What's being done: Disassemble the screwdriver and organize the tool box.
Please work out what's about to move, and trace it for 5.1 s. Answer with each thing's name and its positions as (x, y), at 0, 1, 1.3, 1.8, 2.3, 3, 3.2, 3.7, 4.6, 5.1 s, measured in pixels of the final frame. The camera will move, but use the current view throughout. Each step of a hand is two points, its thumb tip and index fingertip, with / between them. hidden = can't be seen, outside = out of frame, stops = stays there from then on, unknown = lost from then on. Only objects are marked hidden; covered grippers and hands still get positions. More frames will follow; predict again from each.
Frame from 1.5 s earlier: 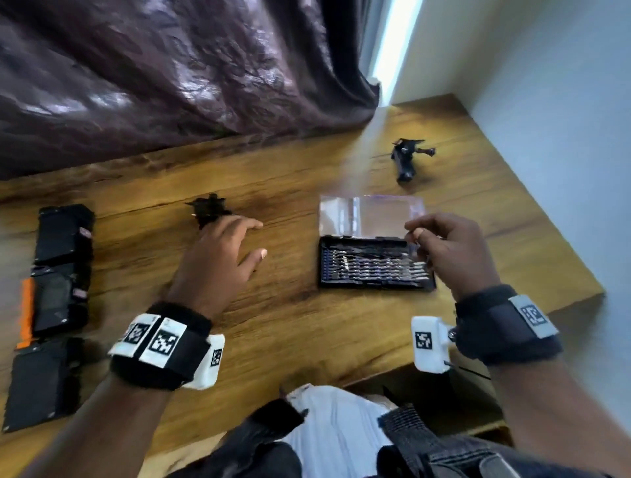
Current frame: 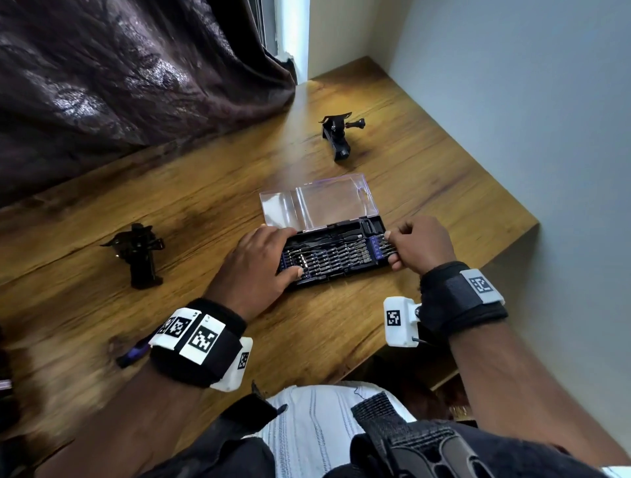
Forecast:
blue and black screwdriver: (141, 347) (141, 347) (141, 347) (141, 347) (141, 347) (141, 347) (141, 347) (141, 347) (141, 347) (155, 338)
small silver screwdriver bit: hidden hidden (352, 221) (387, 204) hidden hidden hidden hidden hidden hidden
blue holder strip with bits: (376, 247) (339, 235) (333, 238) (334, 229) (351, 232) (379, 244) (375, 247) (374, 251) (373, 249) hidden
left hand: (300, 267)/(294, 230) (334, 244)/(336, 241) (327, 243)/(332, 236) (328, 230)/(330, 222) (345, 232)/(343, 227) (323, 249)/(317, 227) (317, 282)/(305, 219) (297, 296)/(300, 216) (301, 295)/(293, 213) (259, 288)/(245, 222)
right hand: (391, 230)/(388, 242) (349, 220)/(353, 230) (359, 210)/(360, 219) (399, 195)/(399, 198) (374, 221)/(370, 229) (387, 244)/(388, 249) (380, 247)/(385, 254) (381, 251)/(398, 259) (374, 245)/(386, 255) (384, 247)/(368, 231)

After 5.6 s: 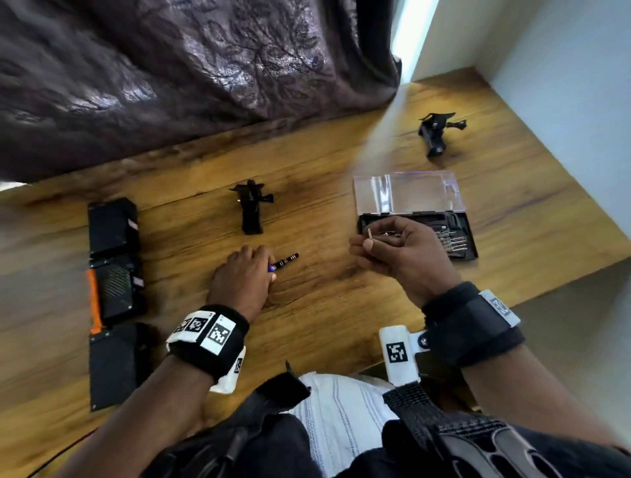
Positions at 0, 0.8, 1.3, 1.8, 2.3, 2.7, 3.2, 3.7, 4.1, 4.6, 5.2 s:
black bit case with clear lid: (418, 229) (418, 229) (418, 229) (418, 229) (418, 229) (410, 239) (417, 233) (419, 234) (420, 236) (421, 234) (495, 205)
blue and black screwdriver: (270, 268) (281, 228) (282, 222) (291, 213) (319, 218) (341, 193) (327, 181) (352, 226) (355, 236) (360, 230) (411, 208)
small silver screwdriver bit: (370, 235) (320, 207) (316, 202) (333, 185) (349, 185) (359, 166) (340, 144) (368, 192) (371, 207) (375, 209) (423, 191)
left hand: (275, 271)/(272, 257) (292, 222)/(308, 232) (293, 216)/(310, 226) (303, 208)/(318, 214) (345, 220)/(338, 203) (354, 198)/(351, 196) (345, 169)/(349, 173) (379, 244)/(369, 219) (382, 254)/(365, 210) (382, 252)/(364, 211) (418, 205)/(413, 204)
right hand: (368, 243)/(369, 232) (334, 207)/(334, 202) (331, 203)/(326, 198) (341, 205)/(337, 180) (469, 189)/(457, 189) (464, 178)/(445, 171) (471, 176)/(475, 171) (474, 255)/(472, 232) (454, 254)/(462, 221) (448, 259)/(462, 223) (493, 242)/(517, 198)

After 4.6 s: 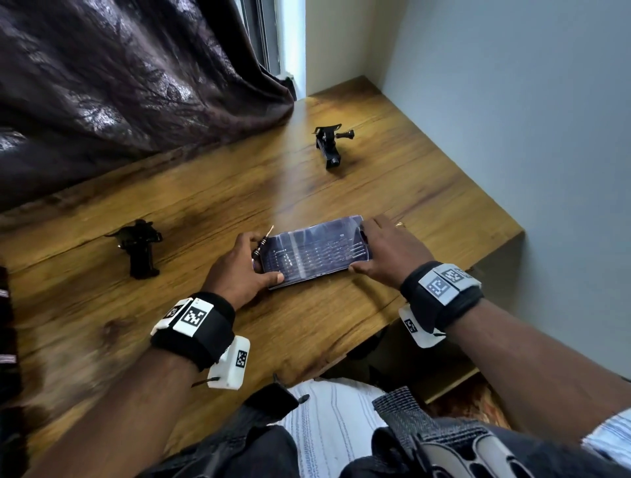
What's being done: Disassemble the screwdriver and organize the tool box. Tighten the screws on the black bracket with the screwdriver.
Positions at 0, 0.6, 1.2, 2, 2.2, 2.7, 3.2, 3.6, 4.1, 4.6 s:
black bit case with clear lid: (314, 250) (398, 200) (443, 151) (166, 195) stops
blue and black screwdriver: (255, 255) (300, 226) (294, 219) (237, 239) (211, 257) (234, 246) (212, 243) (109, 202) (50, 202) (3, 223)
small silver screwdriver bit: (270, 231) (314, 206) (309, 199) (192, 198) (167, 212) (196, 217) (169, 219) (18, 172) outside outside
black bracket with thumbscrew: (140, 247) (140, 247) (140, 247) (140, 247) (140, 247) (140, 247) (135, 238) (1, 213) outside outside
left hand: (283, 274)/(262, 235) (310, 221)/(309, 219) (293, 213)/(304, 224) (226, 224)/(230, 226) (203, 237)/(207, 238) (142, 256)/(92, 230) (143, 245)/(130, 245) (20, 208)/(22, 204) outside outside
right hand: (350, 268)/(360, 230) (394, 244)/(410, 197) (432, 192)/(459, 176) (275, 233)/(273, 229) (205, 271)/(211, 269) (233, 253)/(223, 243) (220, 249)/(199, 231) (131, 227)/(92, 190) (79, 226)/(19, 172) (29, 249)/outside

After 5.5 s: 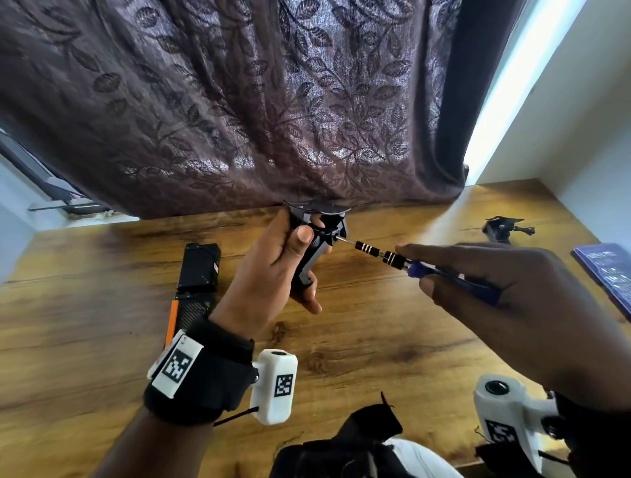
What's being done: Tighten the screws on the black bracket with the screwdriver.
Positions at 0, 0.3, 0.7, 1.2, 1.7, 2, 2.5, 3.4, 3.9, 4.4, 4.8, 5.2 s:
blue and black screwdriver: (420, 270) (422, 279) (436, 271) (436, 266) (434, 270) (439, 271) (438, 267) (436, 269) (431, 268) (429, 266) (428, 268) (423, 266)
small silver screwdriver bit: (346, 240) (353, 253) (364, 246) (368, 236) (373, 243) (375, 241) (373, 241) (373, 240) (369, 239) stops
black bracket with thumbscrew: (314, 239) (317, 240) (316, 234) (317, 222) (323, 227) (324, 226) (326, 225) (325, 227) (321, 226) stops
left hand: (309, 224)/(322, 224) (314, 235)/(326, 236) (328, 232)/(336, 230) (326, 227)/(338, 219) (331, 233)/(344, 222) (332, 230)/(348, 218) (335, 229)/(349, 220) (335, 229)/(347, 222) (332, 226)/(344, 222) (333, 224)/(336, 225) stops
right hand: (423, 284)/(394, 251) (424, 289)/(416, 304) (431, 290)/(427, 290) (433, 283)/(446, 266) (450, 270)/(441, 282) (429, 291)/(443, 275) (440, 269)/(444, 279) (420, 288)/(436, 270) (421, 295)/(438, 268) (415, 296)/(443, 267) (417, 291)/(430, 267) (423, 270)/(423, 283)

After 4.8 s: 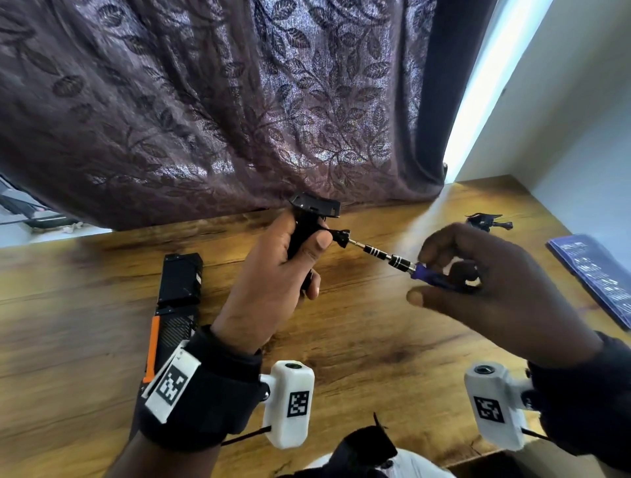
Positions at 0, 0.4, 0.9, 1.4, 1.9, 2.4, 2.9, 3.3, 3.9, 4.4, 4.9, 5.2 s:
blue and black screwdriver: (421, 272) (416, 271) (421, 267) (413, 268) (406, 267) (412, 275) (408, 300) (394, 294) (393, 284) (391, 279) (397, 283) (404, 280)
small silver screwdriver bit: (357, 243) (355, 246) (357, 245) (351, 240) (349, 243) (354, 255) (351, 281) (341, 285) (342, 273) (345, 267) (352, 269) (366, 256)
black bracket with thumbscrew: (309, 232) (307, 232) (314, 238) (311, 231) (306, 233) (314, 243) (309, 264) (254, 291) (228, 268) stops
left hand: (327, 229)/(327, 234) (323, 227)/(325, 232) (310, 214)/(322, 234) (307, 213)/(321, 231) (304, 215)/(315, 235) (309, 229)/(328, 234) (308, 259)/(322, 261) (272, 295)/(247, 288) (239, 277)/(217, 278) (237, 271)/(211, 272) (246, 289)/(199, 280) (276, 283)/(254, 270)
right hand: (411, 296)/(422, 271) (416, 275)/(416, 287) (412, 284)/(419, 271) (400, 288)/(415, 276) (401, 271)/(399, 271) (400, 283)/(406, 290) (397, 312)/(426, 329) (385, 310)/(404, 320) (384, 298)/(414, 308) (383, 290)/(415, 300) (387, 294)/(420, 306) (408, 300)/(404, 297)

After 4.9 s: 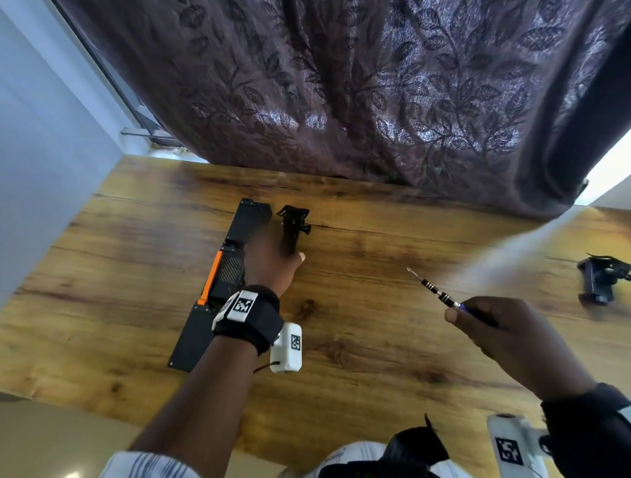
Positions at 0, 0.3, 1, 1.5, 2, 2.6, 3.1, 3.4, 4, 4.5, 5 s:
blue and black screwdriver: (461, 307) (471, 306) outside outside outside (441, 321) (394, 313) (397, 312) (439, 331) (454, 350) (463, 346)
small silver screwdriver bit: (414, 274) (436, 264) outside outside (602, 292) (363, 262) (325, 268) (336, 277) (358, 282) (376, 290) (384, 282)
black bracket with thumbscrew: (600, 279) (600, 279) (600, 279) (593, 279) (491, 268) (351, 249) (325, 252) (331, 254) (335, 252) (342, 252) (346, 244)
left hand: (302, 254)/(263, 231) (331, 259)/(314, 239) (606, 297)/(598, 247) (602, 286)/(605, 262) (510, 260)/(499, 240) (356, 242)/(356, 214) (329, 247)/(332, 214) (334, 254)/(338, 215) (340, 259)/(337, 202) (348, 263)/(350, 211) (351, 259)/(350, 203)
right hand: (445, 315)/(480, 343) (467, 328)/(464, 324) outside outside outside (453, 354)/(451, 307) (412, 334)/(393, 301) (408, 331)/(395, 312) (423, 357)/(466, 329) (429, 379)/(472, 358) (438, 370)/(465, 352)

